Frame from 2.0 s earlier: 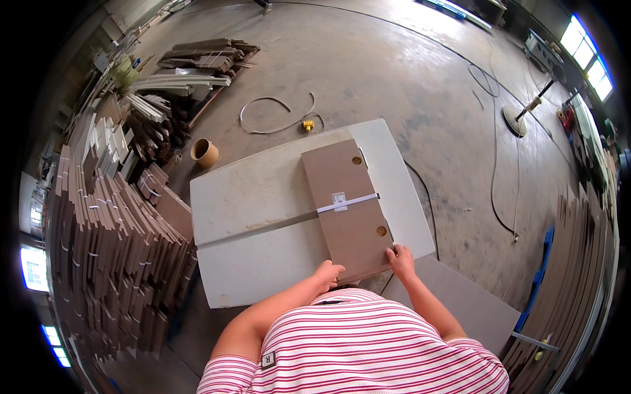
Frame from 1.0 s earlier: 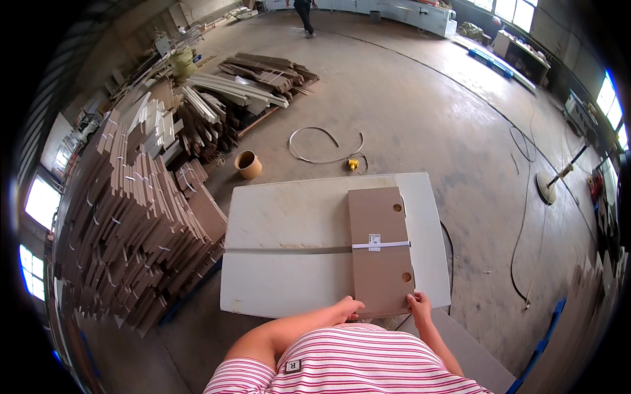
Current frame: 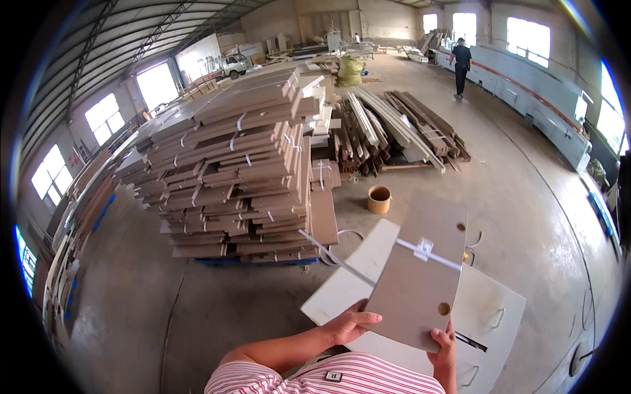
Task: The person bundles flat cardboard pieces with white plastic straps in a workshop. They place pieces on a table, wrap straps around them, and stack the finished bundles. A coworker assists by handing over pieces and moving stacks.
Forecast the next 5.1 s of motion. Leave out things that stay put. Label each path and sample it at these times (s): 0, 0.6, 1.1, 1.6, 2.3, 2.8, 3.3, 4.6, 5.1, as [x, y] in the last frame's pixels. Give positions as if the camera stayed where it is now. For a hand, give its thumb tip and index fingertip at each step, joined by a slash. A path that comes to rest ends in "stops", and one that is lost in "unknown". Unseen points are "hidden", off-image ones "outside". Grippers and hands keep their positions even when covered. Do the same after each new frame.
strapped bundle of brown panels with two round holes: [420, 268] [246, 87] [278, 97] hidden hidden hidden hidden hidden hidden
left hand: [378, 319]/[384, 304] [221, 116]/[225, 112] [242, 102]/[239, 91] [269, 170]/[262, 159] [315, 311]/[334, 297] [330, 282]/[332, 281] [352, 273]/[359, 272] outside outside
right hand: [436, 331]/[437, 307] [357, 254]/[355, 257] [355, 298]/[353, 300] [345, 334]/[342, 336] outside outside outside [143, 352]/[144, 350] [141, 384]/[143, 384]

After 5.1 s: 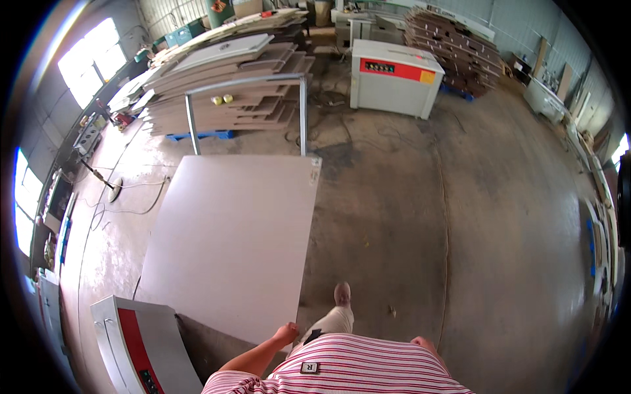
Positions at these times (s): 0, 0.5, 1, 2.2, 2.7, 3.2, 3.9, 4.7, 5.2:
flat cart with brown board top and metal handle: [235, 241] [235, 241] [235, 241] [311, 87] [357, 86] [378, 112] [331, 152] [305, 222] [298, 245]
left hand: [298, 332]/[298, 329] [321, 207]/[319, 206] [319, 124]/[321, 128] [376, 101]/[366, 107] [440, 126]/[431, 120] [474, 166]/[466, 158] [443, 200]/[437, 197] [434, 314]/[426, 306] [414, 362]/[400, 354]
right hand: [413, 343]/[412, 343] [425, 253]/[425, 255] [438, 152]/[438, 154] [370, 65]/[369, 67] [381, 78]/[376, 77] [402, 97]/[401, 96] [436, 157]/[425, 155] [449, 224]/[436, 223] [451, 261]/[436, 264]

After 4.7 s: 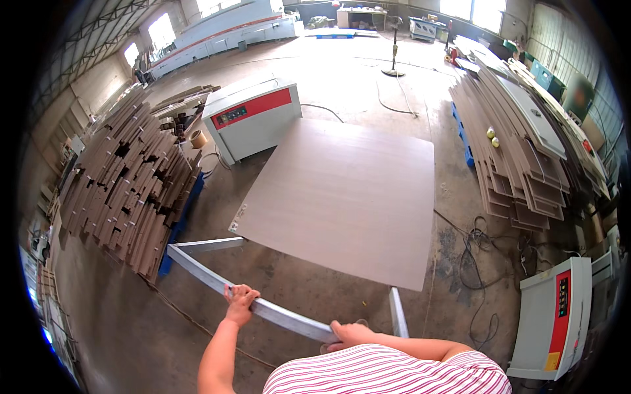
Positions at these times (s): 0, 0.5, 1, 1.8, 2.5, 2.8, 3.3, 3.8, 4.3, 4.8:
flat cart with brown board top and metal handle: [345, 194] [322, 189] [320, 159] [381, 88] [382, 56] [385, 48] [366, 39] [351, 30] [332, 22] [321, 20]
left hand: [248, 305]/[257, 297] [216, 276]/[227, 265] [242, 232]/[251, 222] [328, 152]/[334, 146] [370, 104]/[371, 102] [369, 87]/[370, 85] [365, 66]/[366, 64] [352, 52]/[352, 51] [318, 46]/[319, 45] [312, 41]/[310, 36]
right hand: [330, 344]/[338, 331] [288, 332]/[291, 316] [314, 282]/[317, 265] [447, 166]/[444, 154] [443, 105]/[440, 100] [431, 87]/[428, 84] [410, 65]/[408, 62] [389, 52]/[387, 49] [363, 42]/[361, 39] [337, 37]/[336, 35]

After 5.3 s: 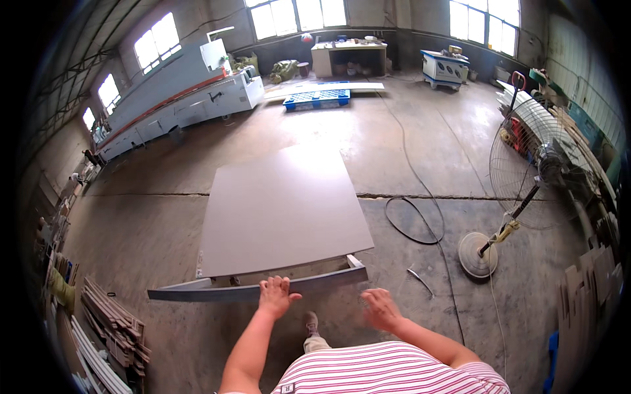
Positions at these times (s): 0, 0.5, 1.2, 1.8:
flat cart with brown board top and metal handle: [281, 207] [278, 155] [342, 165] hidden
left hand: [301, 296]/[287, 281] [253, 213]/[244, 206] [332, 267]/[334, 254] [457, 356]/[454, 352]
right hand: [365, 310]/[364, 297] [374, 344]/[379, 343] outside outside

